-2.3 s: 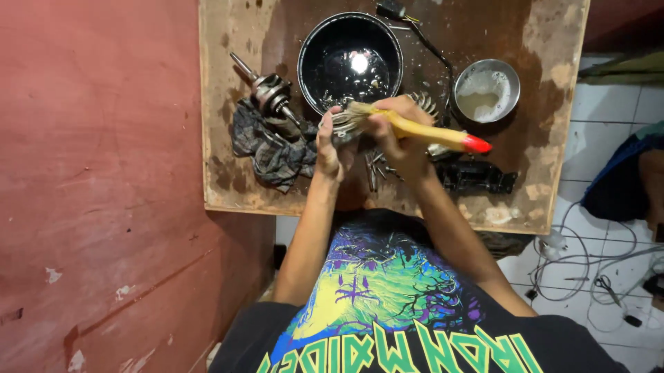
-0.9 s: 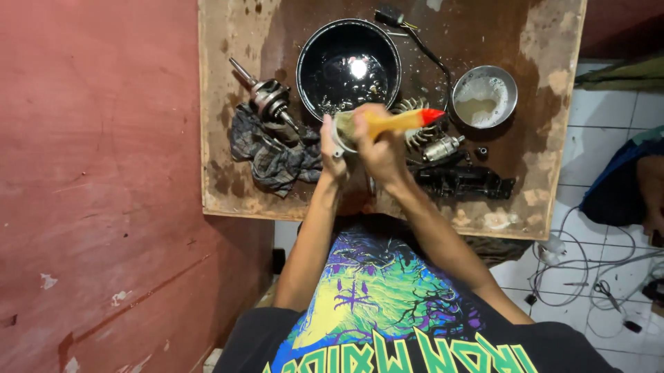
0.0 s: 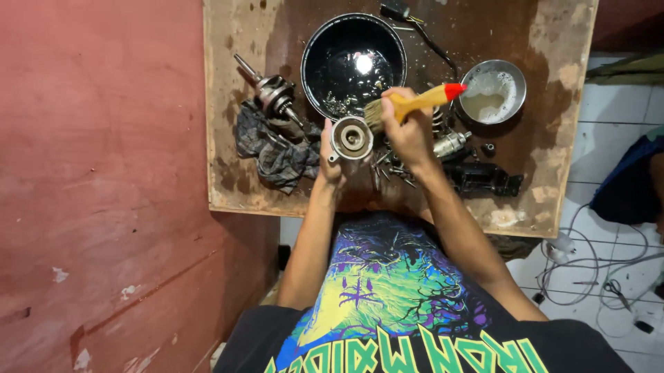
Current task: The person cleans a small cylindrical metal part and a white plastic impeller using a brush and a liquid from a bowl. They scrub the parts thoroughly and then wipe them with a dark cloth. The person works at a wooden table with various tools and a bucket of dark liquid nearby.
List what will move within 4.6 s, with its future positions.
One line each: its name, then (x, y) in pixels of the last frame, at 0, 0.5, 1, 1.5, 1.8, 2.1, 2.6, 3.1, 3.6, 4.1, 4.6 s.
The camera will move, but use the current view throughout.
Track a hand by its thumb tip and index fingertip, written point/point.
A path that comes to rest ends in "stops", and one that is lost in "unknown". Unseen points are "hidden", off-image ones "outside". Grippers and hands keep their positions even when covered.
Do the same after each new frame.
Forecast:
yellow paintbrush with red tip: (413, 104) (428, 101) (429, 99) (401, 123) (394, 126) (395, 151) (408, 132) (417, 109) (447, 121) (462, 114) (457, 116)
round silver metal cap: (352, 138) (353, 135) (340, 125) (349, 131) (348, 134) (346, 127) (343, 130) (351, 137) (345, 136) (357, 143) (357, 139)
left hand: (324, 119)/(358, 127) (328, 118)/(358, 106) (317, 115)/(345, 112) (334, 115)/(355, 111) (333, 116)/(352, 109) (329, 116)/(352, 115) (335, 129)/(363, 115) (328, 116)/(367, 111) (336, 138)/(356, 118) (352, 155)/(367, 122) (369, 157)/(365, 118)
right hand: (385, 101)/(383, 96) (394, 93)/(393, 85) (396, 93)/(395, 88) (368, 128)/(363, 126) (366, 120)/(365, 122) (363, 150)/(362, 146) (381, 125)/(379, 116) (388, 106)/(387, 98) (397, 110)/(397, 99) (410, 111)/(407, 106) (415, 104)/(412, 100)

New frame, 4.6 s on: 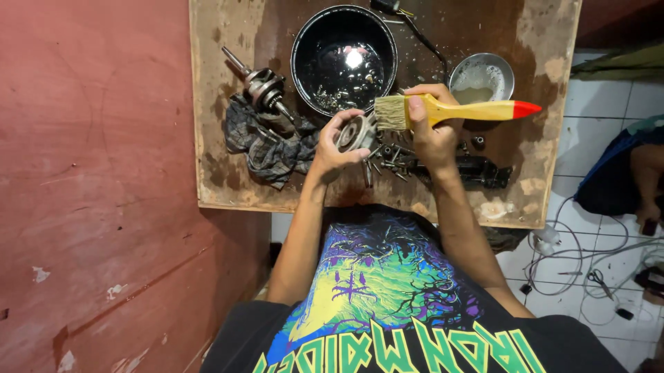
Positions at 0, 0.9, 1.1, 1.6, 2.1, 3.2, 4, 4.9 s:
yellow paintbrush with red tip: (454, 111) (410, 156) (427, 135) (397, 160) (419, 131) (425, 136) (376, 154) (381, 152)
left hand: (366, 153)/(362, 114) (372, 153)/(358, 113) (374, 151)/(361, 116) (334, 124)/(359, 116) (325, 127)/(363, 120) (329, 123)/(363, 119) (327, 131)/(357, 131) (326, 126)/(351, 129)
right hand: (412, 98)/(410, 94) (379, 147)/(378, 142) (390, 123)/(390, 119) (373, 139)/(372, 136) (390, 114)/(390, 111) (390, 125)/(391, 121) (350, 153)/(350, 149) (359, 154)/(361, 150)

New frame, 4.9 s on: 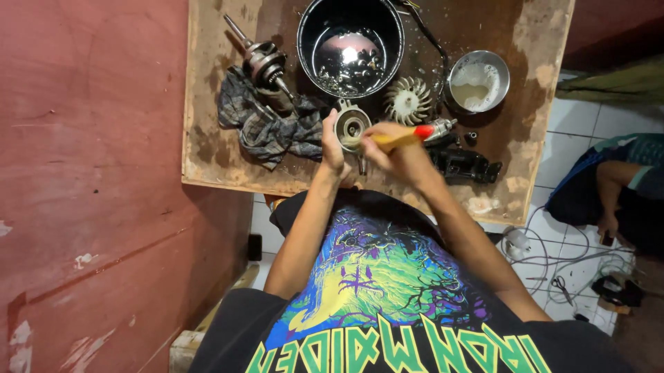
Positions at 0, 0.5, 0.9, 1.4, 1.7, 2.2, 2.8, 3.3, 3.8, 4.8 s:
yellow paintbrush with red tip: (390, 138) (406, 122) (412, 135) (432, 121) (415, 144) (499, 162) (505, 171) (532, 199) (526, 189) (518, 184)
round silver metal cap: (353, 128) (357, 131) (362, 136) (362, 132) (365, 132) (371, 156) (372, 153) stops
white plastic impeller: (408, 102) (408, 102) (408, 102) (408, 102) (408, 102) (408, 102) (408, 102) (408, 102) (408, 102) (426, 102)
left hand: (331, 110)/(356, 115) (334, 111)/(362, 113) (341, 114)/(370, 120) (344, 112)/(370, 124) (351, 118)/(368, 123) (365, 144)/(360, 146) (392, 135)/(389, 126) (414, 152)/(416, 152) (436, 147)/(434, 137) (420, 135)/(417, 85)
right hand: (367, 138)/(369, 134) (380, 122)/(382, 119) (386, 134)/(387, 133) (403, 116)/(406, 112) (392, 127)/(395, 122) (477, 150)/(478, 152) (482, 156)/(481, 158) (511, 181)/(510, 183) (504, 172)/(504, 174) (501, 170)/(499, 169)

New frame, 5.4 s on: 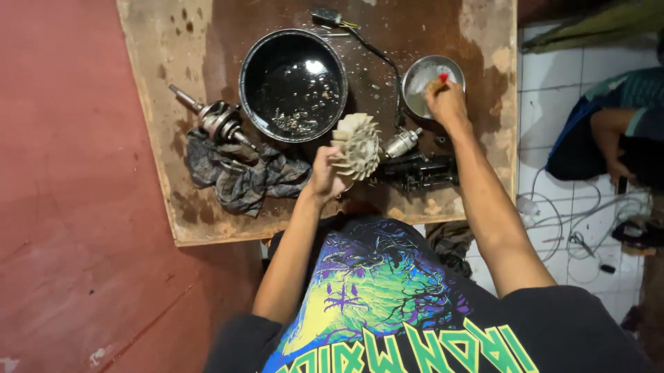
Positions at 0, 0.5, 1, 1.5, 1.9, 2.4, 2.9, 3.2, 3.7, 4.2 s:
yellow paintbrush with red tip: (438, 87) (474, 80) (466, 84) (339, 100) (323, 84) (330, 83) (322, 99) (337, 79) (352, 88) (337, 123)
white plastic impeller: (356, 146) (304, 167) (274, 167) (264, 129) (276, 113) (282, 106) (285, 108) (290, 113) (294, 116) (278, 112)
left hand: (336, 148)/(366, 139) (290, 172)/(306, 154) (267, 168)/(277, 157) (246, 113)/(261, 87) (259, 100)/(271, 86) (272, 84)/(293, 75) (272, 92)/(289, 80) (272, 96)/(288, 87) (276, 99)/(292, 92) (258, 110)/(274, 107)
right hand: (435, 82)/(438, 93) (458, 72)/(459, 70) (457, 76)/(456, 69) (316, 92)/(318, 80) (294, 88)/(293, 78) (304, 74)/(306, 63) (291, 98)/(291, 88) (313, 77)/(315, 69) (326, 79)/(327, 69) (311, 130)/(310, 126)

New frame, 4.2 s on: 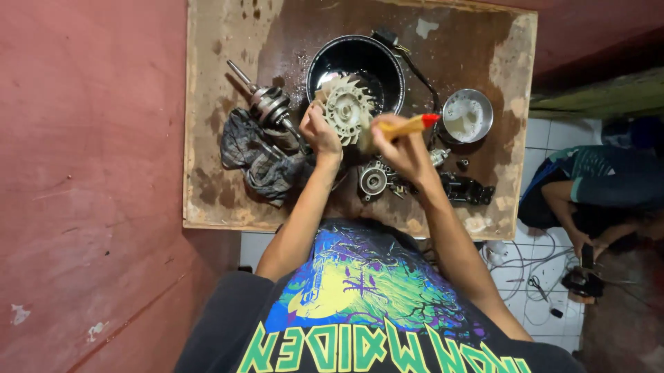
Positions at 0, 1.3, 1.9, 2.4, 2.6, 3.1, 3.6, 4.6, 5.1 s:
yellow paintbrush with red tip: (400, 130) (428, 103) (409, 110) (413, 109) (442, 103) (411, 123) (406, 124) (427, 123) (403, 134)
white plastic impeller: (345, 110) (339, 118) (340, 123) (336, 117) (337, 115) (338, 118) (333, 116) (331, 114) (336, 115)
left hand: (313, 106)/(328, 107) (306, 108)/(330, 103) (309, 109)/(334, 107) (298, 109)/(321, 100) (299, 109)/(312, 106) (306, 114)/(328, 102) (300, 114)/(322, 101) (294, 112)/(315, 101) (302, 114)/(327, 99)
right hand: (373, 132)/(372, 128) (400, 102)/(401, 89) (382, 111)/(381, 98) (387, 111)/(385, 100) (414, 94)/(413, 83) (384, 114)/(383, 104) (382, 118)/(381, 106) (401, 112)/(404, 100) (378, 122)/(380, 110)

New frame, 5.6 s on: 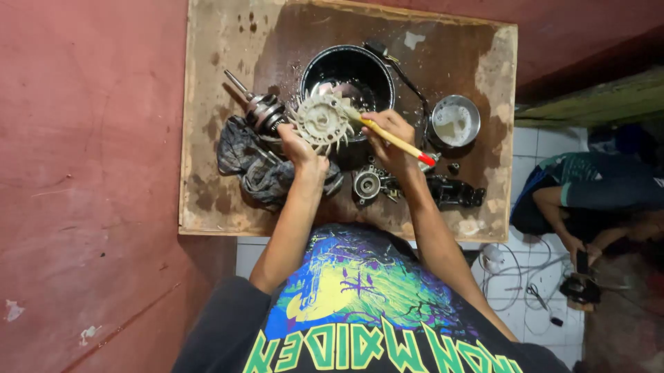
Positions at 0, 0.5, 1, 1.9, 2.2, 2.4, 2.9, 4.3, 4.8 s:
yellow paintbrush with red tip: (389, 137) (387, 157) (409, 149) (384, 157) (414, 148) (397, 160) (388, 162) (388, 153) (385, 162)
white plastic impeller: (323, 120) (322, 115) (314, 113) (324, 133) (329, 131) (336, 130) (334, 119) (331, 124) (331, 129)
left hand: (288, 121)/(307, 106) (282, 117)/(306, 94) (277, 118)/(293, 94) (307, 129)/(310, 124) (312, 128)/(317, 129) (314, 128)/(324, 129) (313, 120)/(323, 119) (315, 127)/(327, 120) (314, 129)/(323, 124)
right hand: (365, 129)/(365, 117) (365, 144)/(365, 133) (389, 136)/(388, 129) (365, 143)/(365, 130) (391, 136)/(402, 115) (374, 147)/(373, 135) (370, 157)/(369, 147) (372, 145)/(372, 131) (363, 147)/(364, 134)

